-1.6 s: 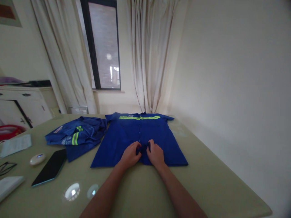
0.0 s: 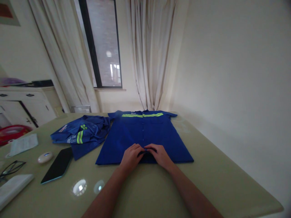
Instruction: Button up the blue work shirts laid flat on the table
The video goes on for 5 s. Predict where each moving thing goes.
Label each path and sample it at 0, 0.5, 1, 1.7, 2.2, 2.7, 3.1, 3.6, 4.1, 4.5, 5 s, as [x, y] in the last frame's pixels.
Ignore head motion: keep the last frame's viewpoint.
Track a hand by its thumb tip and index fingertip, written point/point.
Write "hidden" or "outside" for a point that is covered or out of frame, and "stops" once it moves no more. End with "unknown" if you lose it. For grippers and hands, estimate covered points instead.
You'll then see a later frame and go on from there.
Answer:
left hand: [143, 153]/[146, 151] [143, 153]/[146, 151] [143, 153]/[146, 152] [143, 152]/[145, 151] [142, 153]/[144, 152] [141, 153]/[144, 152] [141, 152]/[145, 150] [142, 152]/[145, 152] [141, 155]/[144, 154] [139, 154]/[142, 152] [133, 156]/[141, 154]
right hand: [147, 149]/[144, 148] [147, 151]/[144, 150] [147, 150]/[143, 149] [144, 153]/[142, 150] [145, 151]/[144, 152] [146, 151]/[145, 152] [145, 149]/[145, 149] [145, 150]/[145, 150] [144, 150]/[145, 152] [146, 153]/[145, 149] [147, 146]/[145, 150]

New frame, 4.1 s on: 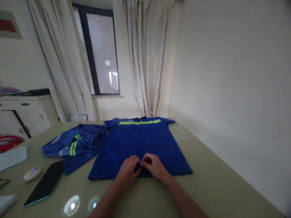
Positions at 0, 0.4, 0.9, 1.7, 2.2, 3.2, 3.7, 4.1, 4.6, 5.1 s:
blue work shirt with reflective stripes: [140, 144] [140, 143] [140, 144] [140, 147] [140, 149] [140, 155] stops
left hand: [138, 167]/[141, 166] [135, 166]/[139, 164] [129, 168]/[138, 166] [130, 165]/[138, 163] [138, 163]/[140, 156] [137, 165]/[144, 157] [142, 163]/[142, 161] [140, 162]/[144, 156] [139, 162]/[145, 159] [139, 163]/[143, 161]
right hand: [140, 161]/[142, 163] [143, 165]/[142, 161] [144, 156]/[142, 161] [140, 162]/[145, 169] [145, 162]/[145, 157] [144, 162]/[143, 158] [147, 161]/[144, 157] [143, 154]/[143, 158] [142, 158]/[143, 156] [148, 159]/[144, 160]

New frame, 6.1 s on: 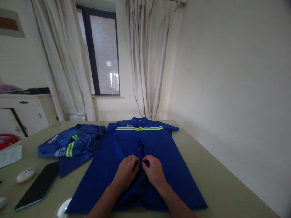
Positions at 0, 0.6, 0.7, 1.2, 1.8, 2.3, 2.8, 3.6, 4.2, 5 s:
blue work shirt with reflective stripes: [139, 157] [139, 157] [139, 157] [138, 157] [139, 158] [140, 158] [140, 160] [145, 170] stops
left hand: [137, 163]/[139, 165] [137, 161]/[140, 163] [137, 160]/[140, 162] [136, 161]/[140, 162] [137, 162]/[140, 163] [139, 160]/[139, 161] [136, 162]/[140, 160] [142, 161]/[142, 162] [140, 158]/[145, 157] [142, 157]/[143, 156]
right hand: [144, 162]/[141, 161] [142, 160]/[139, 165] [141, 164]/[140, 166] [140, 161]/[140, 162] [141, 162]/[139, 163] [142, 161]/[141, 162] [145, 163]/[141, 159] [147, 157]/[144, 157] [145, 161]/[142, 160] [144, 159]/[143, 159]

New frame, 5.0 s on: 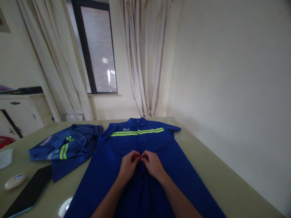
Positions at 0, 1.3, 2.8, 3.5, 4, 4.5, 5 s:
blue work shirt with reflective stripes: [141, 170] [141, 171] [143, 178] stops

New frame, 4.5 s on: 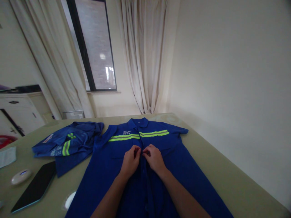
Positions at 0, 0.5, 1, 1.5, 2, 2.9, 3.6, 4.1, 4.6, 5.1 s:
blue work shirt with reflective stripes: [144, 171] [144, 171] [144, 171] [144, 171] [145, 171] [144, 181] [145, 179] stops
left hand: [140, 151]/[141, 151] [141, 152]/[143, 151] [140, 153]/[143, 152] [142, 152]/[143, 153] [140, 154]/[143, 152] [138, 174]/[141, 164] [140, 157]/[142, 157] [140, 155]/[143, 155] [141, 154]/[143, 153] [139, 154]/[142, 156]

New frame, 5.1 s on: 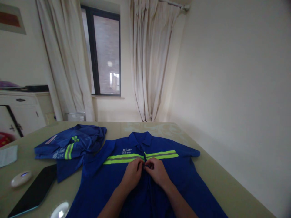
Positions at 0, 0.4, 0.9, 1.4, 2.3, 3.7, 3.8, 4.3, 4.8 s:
right hand: [147, 167]/[145, 165] [148, 166]/[146, 165] [147, 166]/[146, 166] [146, 166]/[144, 166] [145, 167]/[144, 166] [146, 166]/[145, 166] [146, 165]/[145, 165] [146, 161]/[146, 162] [146, 161]/[145, 162]

